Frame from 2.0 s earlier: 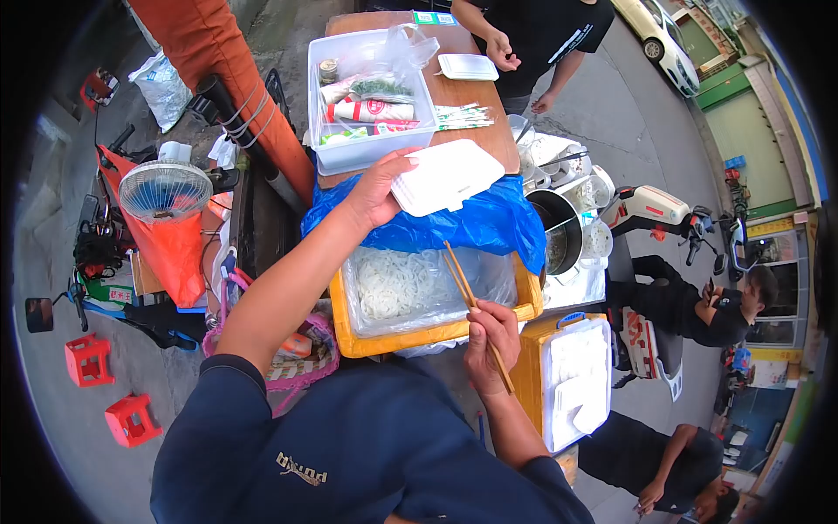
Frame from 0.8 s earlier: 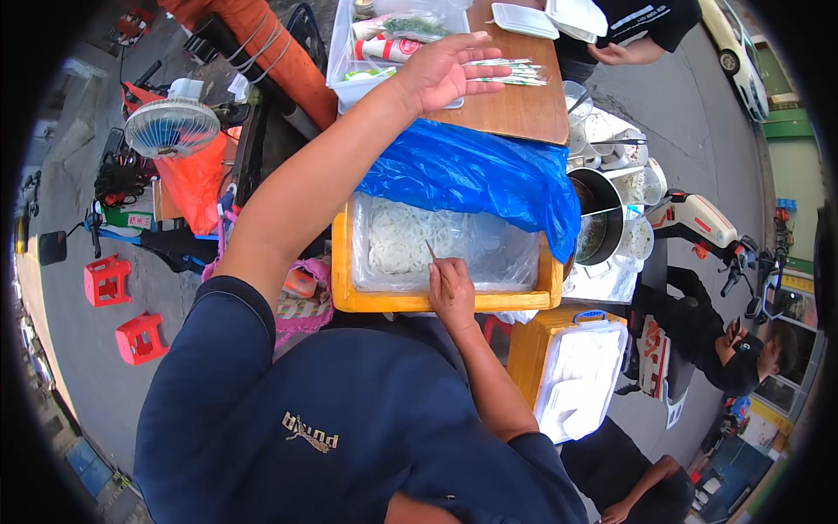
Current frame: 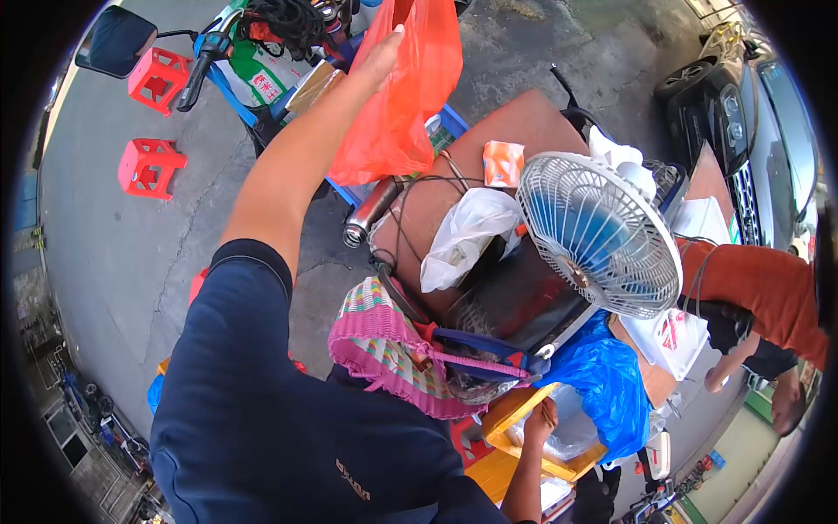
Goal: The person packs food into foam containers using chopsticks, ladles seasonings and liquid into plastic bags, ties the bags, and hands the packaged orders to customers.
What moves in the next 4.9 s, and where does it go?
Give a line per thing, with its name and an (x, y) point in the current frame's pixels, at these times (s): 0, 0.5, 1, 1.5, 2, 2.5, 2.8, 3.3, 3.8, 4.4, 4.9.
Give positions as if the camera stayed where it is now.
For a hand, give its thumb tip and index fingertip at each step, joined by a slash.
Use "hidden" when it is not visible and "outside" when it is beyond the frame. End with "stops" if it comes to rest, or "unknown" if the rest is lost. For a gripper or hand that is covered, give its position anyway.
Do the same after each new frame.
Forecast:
wooden chopsticks: (546, 414) (546, 402) (546, 389) (555, 395) (563, 401) (553, 366) (565, 378) (572, 410) (577, 445) (600, 504) (604, 504)
white foam clamshell container: hidden hidden hidden hidden hidden (276, 46) (592, 470) (598, 518) (523, 466) (569, 424) (581, 427)
left hand: (402, 27)/(403, 34) (369, 117)/(366, 114) (410, 139)/(401, 132) unknown
right hand: (543, 397)/(544, 396) (560, 402)/(559, 400) (550, 390)/(547, 391) unknown

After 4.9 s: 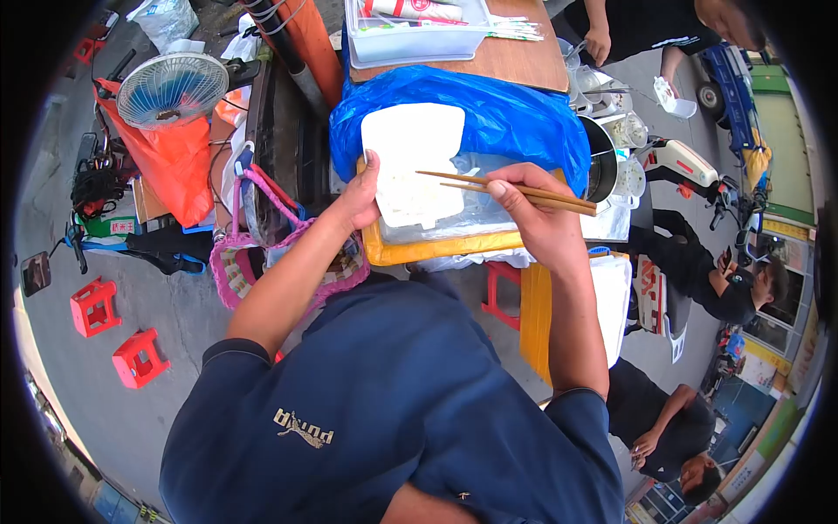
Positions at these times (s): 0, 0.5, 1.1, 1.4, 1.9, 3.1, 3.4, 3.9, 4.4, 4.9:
wooden chopsticks: (508, 191) (483, 177) (511, 187) (539, 195) (530, 219) (475, 169) (500, 183) (545, 218) (513, 263) (595, 353)
white foam clamshell container: (412, 165) (364, 180) (367, 169) (400, 163) (424, 162) (369, 200) (359, 191) (390, 173) (443, 196) (541, 234)
left hand: (375, 144)/(419, 153) (326, 167)/(369, 167) (323, 155)/(366, 156) (361, 140)/(400, 152) (380, 136)/(432, 148) (341, 185)/(356, 168) (316, 166)/(351, 161) (342, 135)/(394, 149) (415, 167)/(452, 185) (542, 218)/(553, 213)
right hand: (504, 180)/(502, 179) (482, 161)/(481, 164) (527, 176)/(517, 179) (574, 192)/(564, 191) (536, 208)/(531, 203) (476, 156)/(478, 160) (512, 170)/(509, 174) (595, 218)/(577, 214) (482, 263)/(490, 258) (619, 354)/(620, 343)

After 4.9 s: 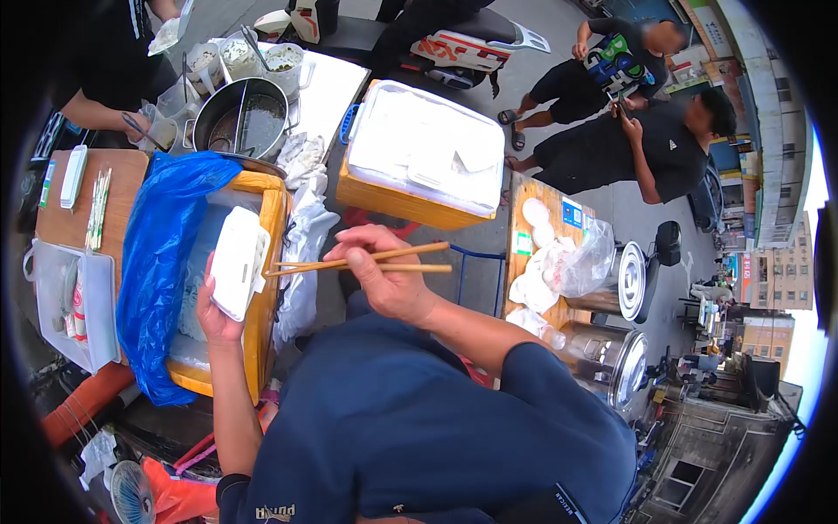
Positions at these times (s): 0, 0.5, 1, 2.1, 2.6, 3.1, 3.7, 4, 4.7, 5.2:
wooden chopsticks: (359, 262) (410, 196) (388, 196) (410, 206) (385, 215) (205, 322) (222, 366) (222, 378) (213, 365) (202, 333)
white foam clamshell container: (240, 262) (285, 245) (355, 168) (379, 148) (377, 153) (377, 153) hidden hidden hidden hidden
left hand: (210, 276)/(219, 246) (277, 224)/(283, 205) (334, 162)/(335, 150) (372, 146)/(359, 142) (332, 201)/(330, 197) (216, 500)/(220, 489) (168, 514)/(174, 508) (215, 486)/(222, 487) (210, 485)/(211, 487) outside
right hand: (379, 218)/(370, 206) (435, 168)/(438, 162) (375, 159)/(381, 172) (396, 183)/(393, 188) (381, 174)/(365, 190) (196, 314)/(203, 311) (213, 366)/(217, 359) (213, 375)/(214, 368) (211, 364)/(211, 361) (199, 335)/(201, 331)

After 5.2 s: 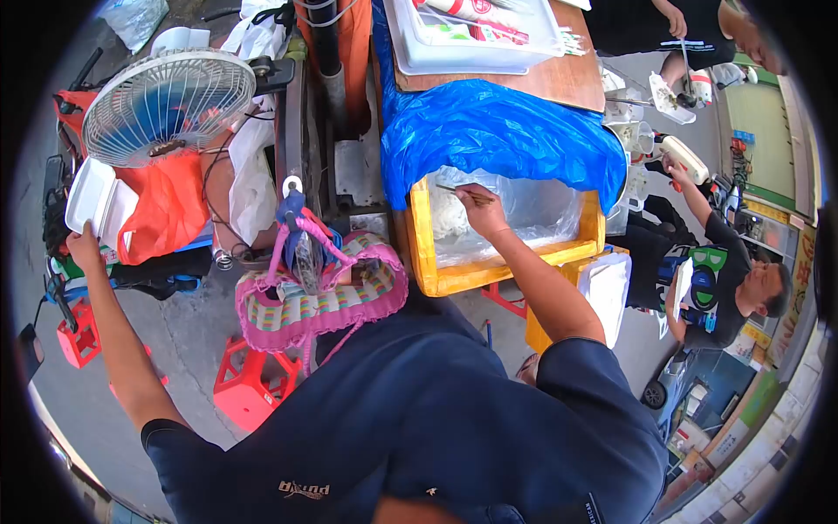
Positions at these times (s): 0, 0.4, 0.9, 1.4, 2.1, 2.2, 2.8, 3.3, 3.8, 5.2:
wooden chopsticks: (466, 194) (490, 204) (463, 185) (472, 186) (564, 212) (584, 218) (575, 232) (523, 185) (464, 178) (565, 267)
white foam clamshell container: (99, 200) (134, 352) (387, 347) (380, 314) (451, 199) (464, 190) (491, 191) (448, 214) hidden (490, 210)
left hand: (90, 218)/(86, 224) (124, 375)/(115, 352) (366, 360)/(357, 337) (371, 335)/(357, 304) (441, 207)/(435, 194) (455, 198)/(450, 192) (463, 176)/(490, 180) (413, 207)/(431, 190) unknown
right hand: (465, 192)/(465, 191) (503, 195)/(500, 198) (480, 170)/(475, 174) (476, 182)/(473, 185) (581, 208)/(577, 210) (604, 214)/(599, 216) (589, 248)/(589, 242) (536, 176)/(533, 179) (484, 161)/(484, 164) (582, 286)/(583, 278)

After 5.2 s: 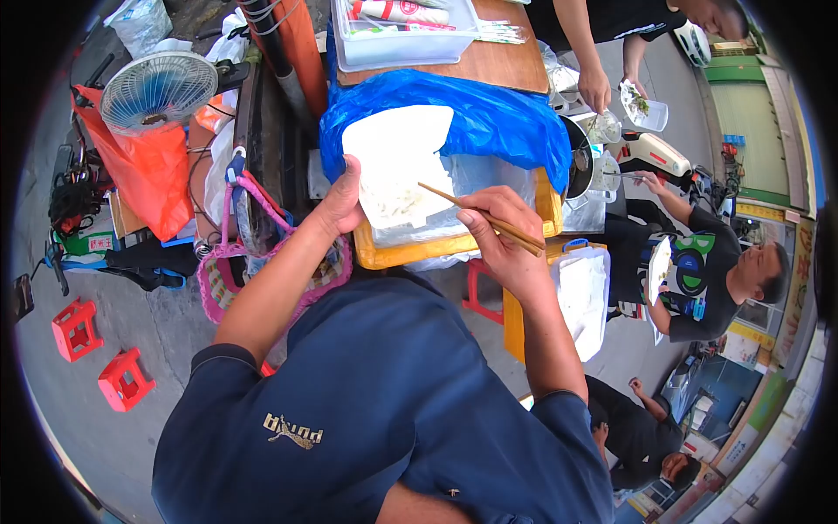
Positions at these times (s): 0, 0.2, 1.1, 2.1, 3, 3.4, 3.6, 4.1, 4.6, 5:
wooden chopsticks: (482, 216) (532, 214) (479, 230) hidden (386, 214) (386, 214) (386, 214) (386, 214) (386, 214) hidden
white foam clamshell container: (399, 165) (396, 167) (382, 175) (378, 229) (477, 268) (471, 264) (474, 264) (496, 268) (530, 298) (538, 332)
white electric fan with blue blades: (158, 92) (158, 92) (158, 92) (158, 92) (156, 105) (167, 126) (172, 126) (151, 121) (175, 122) (175, 122)
right hand: (473, 208)/(477, 203) (544, 202)/(533, 200) (484, 230)/(481, 222) (398, 216)/(382, 201) (499, 267)/(476, 255) (494, 253)/(467, 244) (494, 252)/(467, 244) (519, 269)/(496, 258) (547, 301)/(527, 288) (553, 335)/(538, 315)

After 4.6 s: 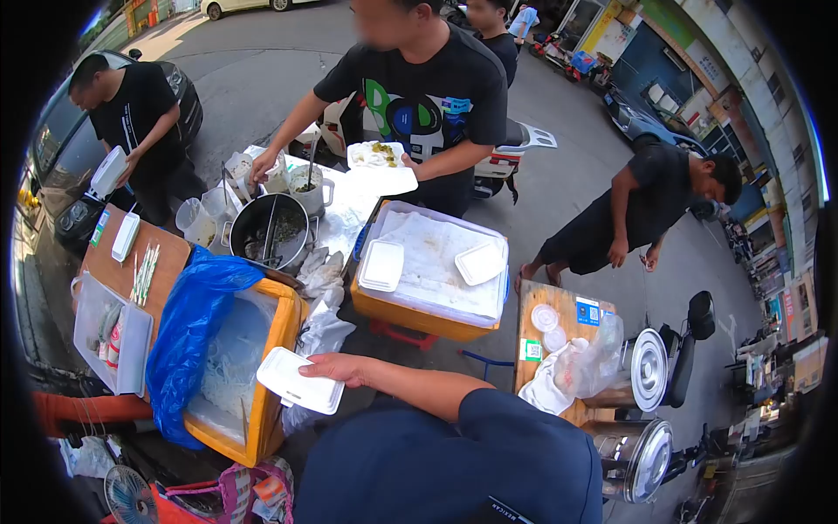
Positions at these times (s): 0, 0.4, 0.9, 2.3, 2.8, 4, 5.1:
white foam clamshell container: (300, 380) (329, 392) (291, 365) (162, 268) stops
long metal spoon: hidden hidden (308, 163) (308, 163) (308, 163) (309, 159) (300, 191)
left hand: (194, 503)/(195, 500) (277, 377)/(294, 370) (267, 358)/(277, 342) (148, 277)/(154, 271) stops
right hand: (305, 368)/(298, 374) (328, 385)/(323, 377) (296, 323)/(303, 327) (328, 272)/(327, 271) (298, 252)/(299, 250) (301, 169)/(313, 161) (298, 190)/(302, 188)

